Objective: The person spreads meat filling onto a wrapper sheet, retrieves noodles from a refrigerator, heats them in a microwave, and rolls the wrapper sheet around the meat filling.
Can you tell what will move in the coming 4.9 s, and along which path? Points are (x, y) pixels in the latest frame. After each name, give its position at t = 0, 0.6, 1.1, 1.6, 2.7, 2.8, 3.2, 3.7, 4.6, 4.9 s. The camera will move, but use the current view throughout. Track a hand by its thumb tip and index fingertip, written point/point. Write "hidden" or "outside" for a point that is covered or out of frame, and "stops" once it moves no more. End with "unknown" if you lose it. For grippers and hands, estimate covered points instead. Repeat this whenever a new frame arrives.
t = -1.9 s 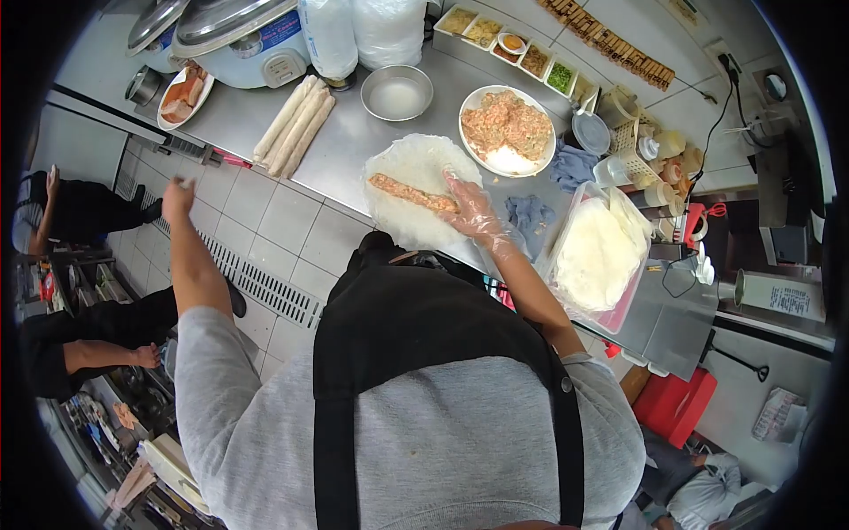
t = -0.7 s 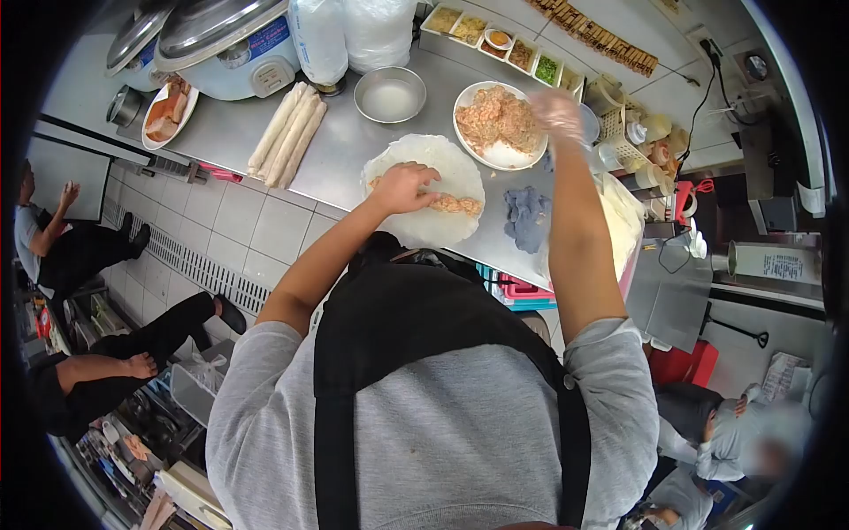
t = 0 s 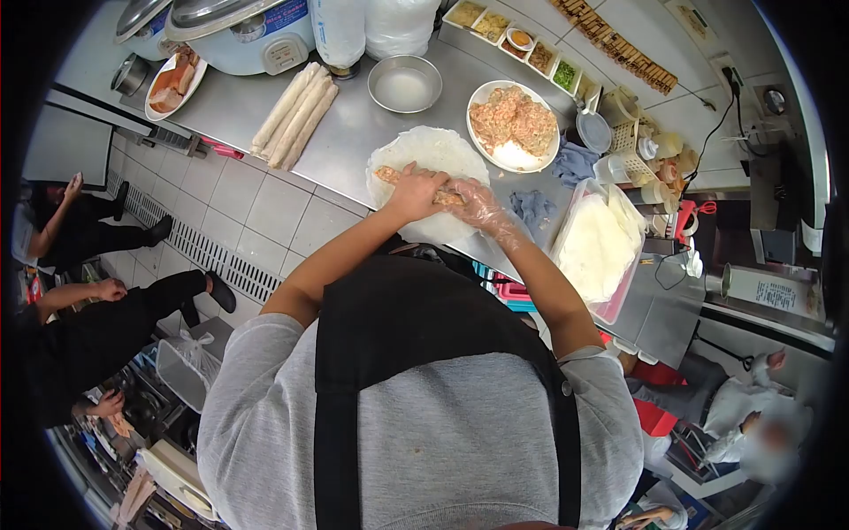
left hand: (442, 209)/(446, 178) (451, 210)/(453, 197) (458, 210)/(463, 198) (456, 201)/(463, 165) (484, 194)/(493, 165) (477, 191)/(485, 161) (443, 162)/(441, 144) (447, 187)/(447, 179) (437, 205)/(441, 190) (436, 204)/(443, 190)
right hand: (446, 209)/(446, 184) (461, 212)/(465, 196) (476, 213)/(478, 194) (525, 151)/(538, 139) (512, 163)/(514, 161) (516, 162)/(519, 161) (505, 168)/(503, 156) (471, 206)/(470, 203) (450, 206)/(454, 186) (446, 210)/(452, 179)

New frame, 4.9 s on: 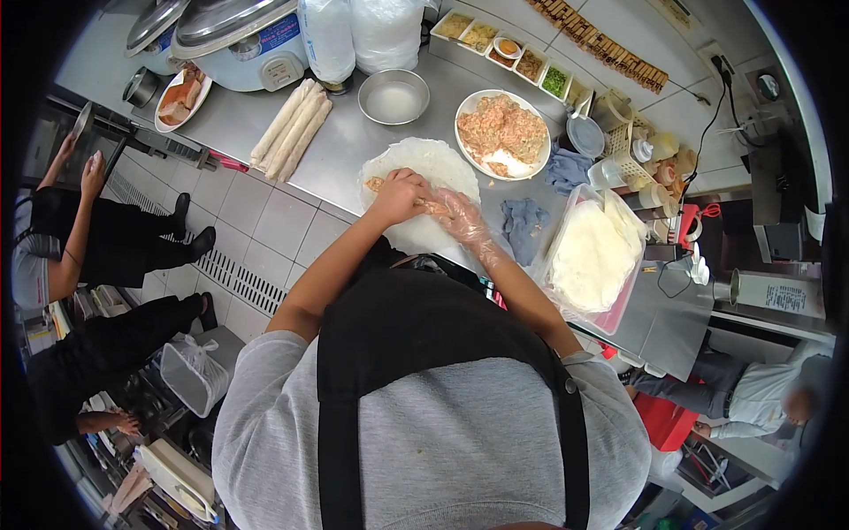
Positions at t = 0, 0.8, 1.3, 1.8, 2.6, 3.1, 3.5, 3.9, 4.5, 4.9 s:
strip of minced meat filling: (419, 201) (423, 203) (419, 201) (411, 198) (421, 203) (416, 203) (402, 197) (394, 195) (393, 196) hidden
left hand: (424, 213)/(430, 198) (447, 218)/(450, 205) (434, 217)/(440, 203) (404, 202)/(406, 178) (437, 224)/(443, 178) (422, 221)/(427, 166) (403, 218)/(402, 155) (392, 203)/(401, 148) (330, 180)/(318, 148) (213, 213)/(230, 187)
right hand: (434, 218)/(438, 187) (458, 218)/(461, 184) (451, 211)/(447, 182) (441, 214)/(441, 179) (456, 225)/(466, 186) (454, 220)/(456, 186) (418, 211)/(418, 171) (411, 207)/(415, 165) (410, 185)/(414, 150) (261, 106)/(209, 124)

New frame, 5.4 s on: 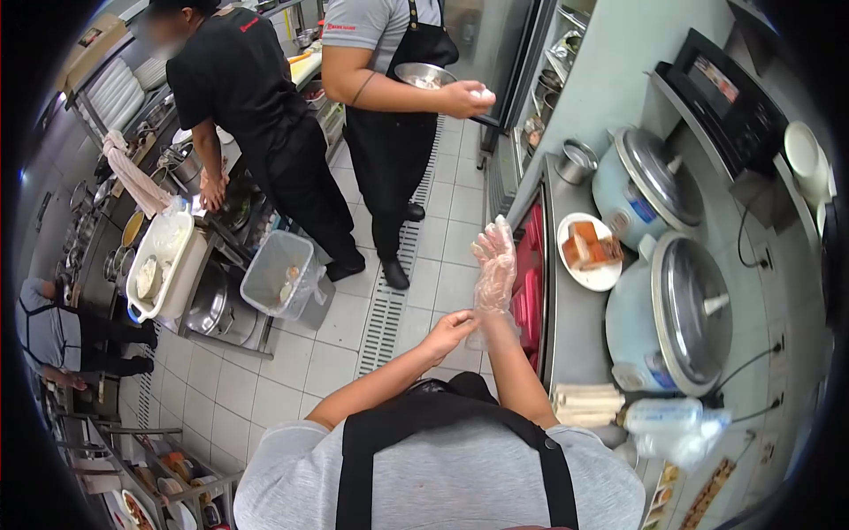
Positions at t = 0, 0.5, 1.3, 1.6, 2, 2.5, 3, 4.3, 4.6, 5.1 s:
black-framed glass refrigerator door: (480, 60) (480, 60) (509, 10) (543, 19) (543, 26) hidden hidden hidden hidden hidden
left hand: (482, 324)/(486, 316) (481, 211)/(478, 188) (417, 178)/(403, 158) (399, 120)/(388, 116) (391, 78)/(386, 82) (410, 3)/(428, 3) (411, 4)/(403, 3) outside outside outside
right hand: (512, 258)/(504, 225) (597, 97)/(589, 91) (486, 42)/(493, 43) (528, 50)/(528, 50) (459, 42)/(453, 47) (487, 40)/(479, 48) (461, 10)/(458, 14) (481, 5)/(479, 7) (482, 2)/(483, 4) outside

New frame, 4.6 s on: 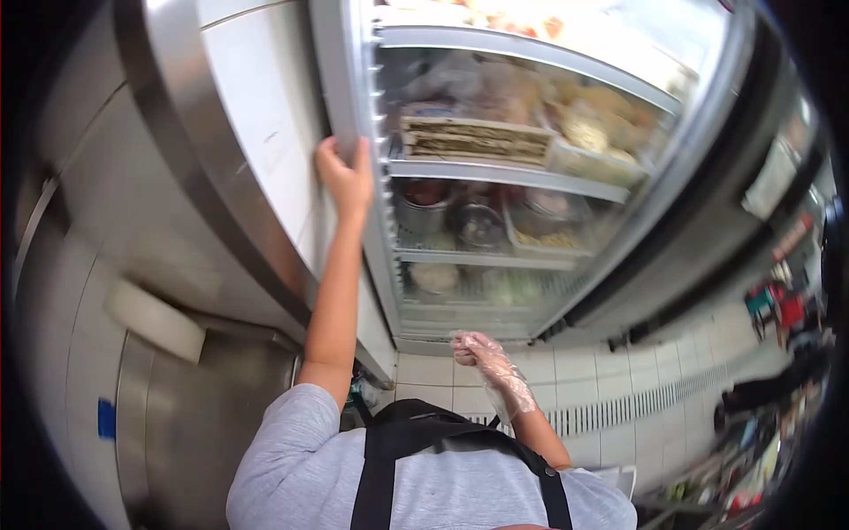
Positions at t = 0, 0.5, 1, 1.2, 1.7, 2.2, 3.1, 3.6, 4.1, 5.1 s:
glass refrigerator door with label: (504, 172) (497, 239) (707, 389) (729, 385) (736, 383) (584, 375) (708, 238) hidden hidden hidden
clear plastic bag of noodles: (584, 129) (584, 129) (577, 134) (587, 123) (561, 114) (290, 420) (690, 362) (741, 380) (771, 333) (794, 301)
left hand: (363, 141)/(337, 139) (310, 247)/(333, 262) (595, 145)/(570, 125) (592, 113)/(575, 98) (527, 69)/(534, 71) (247, 371)/(259, 344) (725, 324)/(733, 311) (793, 277)/(789, 273) (799, 259)/(793, 258) (797, 300)/(795, 303)
right hand: (465, 339)/(455, 337) (573, 351)/(611, 335) (662, 452)/(688, 462) (703, 475)/(722, 481) (708, 469)/(730, 471) (619, 465)/(662, 456) (701, 375)/(705, 367) (747, 384)/(747, 384) (778, 339)/(777, 338) (797, 302)/(794, 305)

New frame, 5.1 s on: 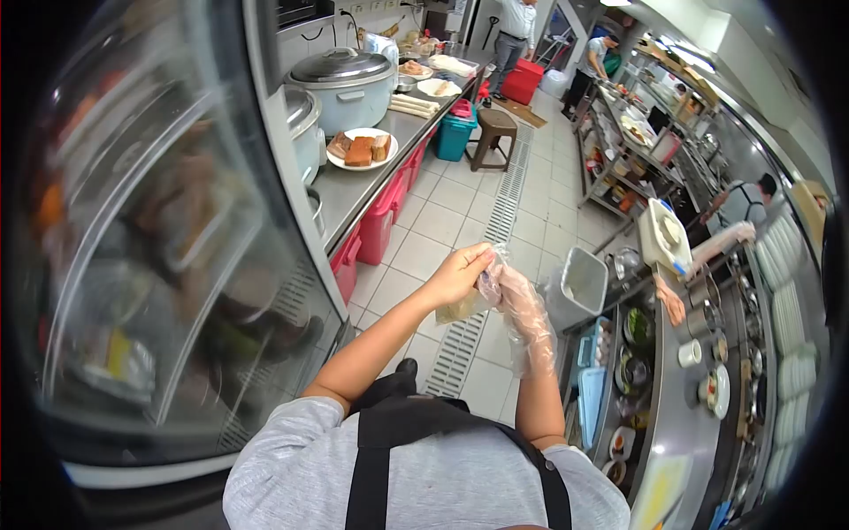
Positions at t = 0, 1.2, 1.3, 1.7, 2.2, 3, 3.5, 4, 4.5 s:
clear plastic bag of noodles: (470, 294) (404, 103) (405, 106) (408, 108) (411, 113) (406, 114) (401, 111) stops
left hand: (491, 253)/(491, 271) (388, 92)/(386, 97) (393, 79)/(390, 81) (397, 104)/(395, 104) (397, 119)/(392, 121) (392, 116)/(387, 119) (394, 114)/(388, 115) (397, 97)/(391, 95) (394, 97)/(387, 98)
right hand: (495, 274)/(487, 286) (406, 96)/(409, 96) (403, 95)/(408, 95) (401, 97)/(404, 98) (400, 90)/(405, 97) (397, 92)/(399, 97) stops

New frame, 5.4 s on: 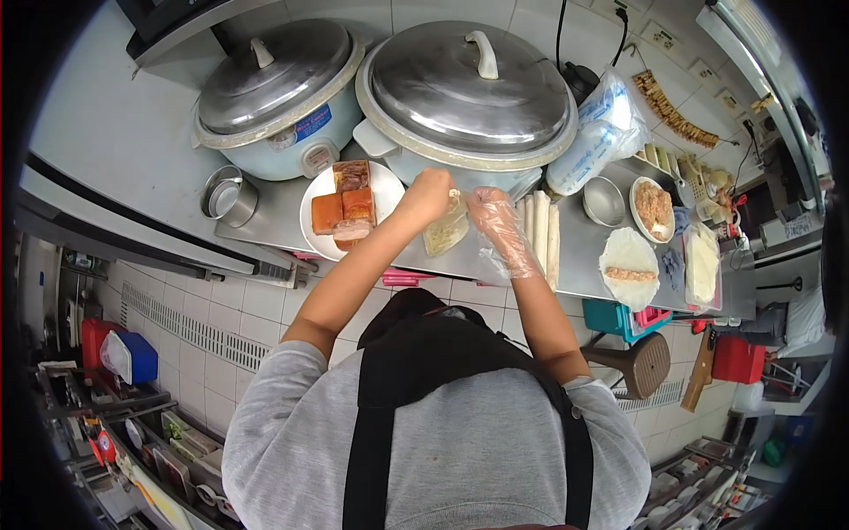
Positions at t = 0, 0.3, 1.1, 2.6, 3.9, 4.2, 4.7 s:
handful of yellow noodles: (452, 199) (453, 193) (435, 170) hidden (707, 467) (719, 490) (712, 513)
left hand: (451, 202)/(451, 192) (449, 189)/(450, 181) (433, 152)/(434, 140) unknown

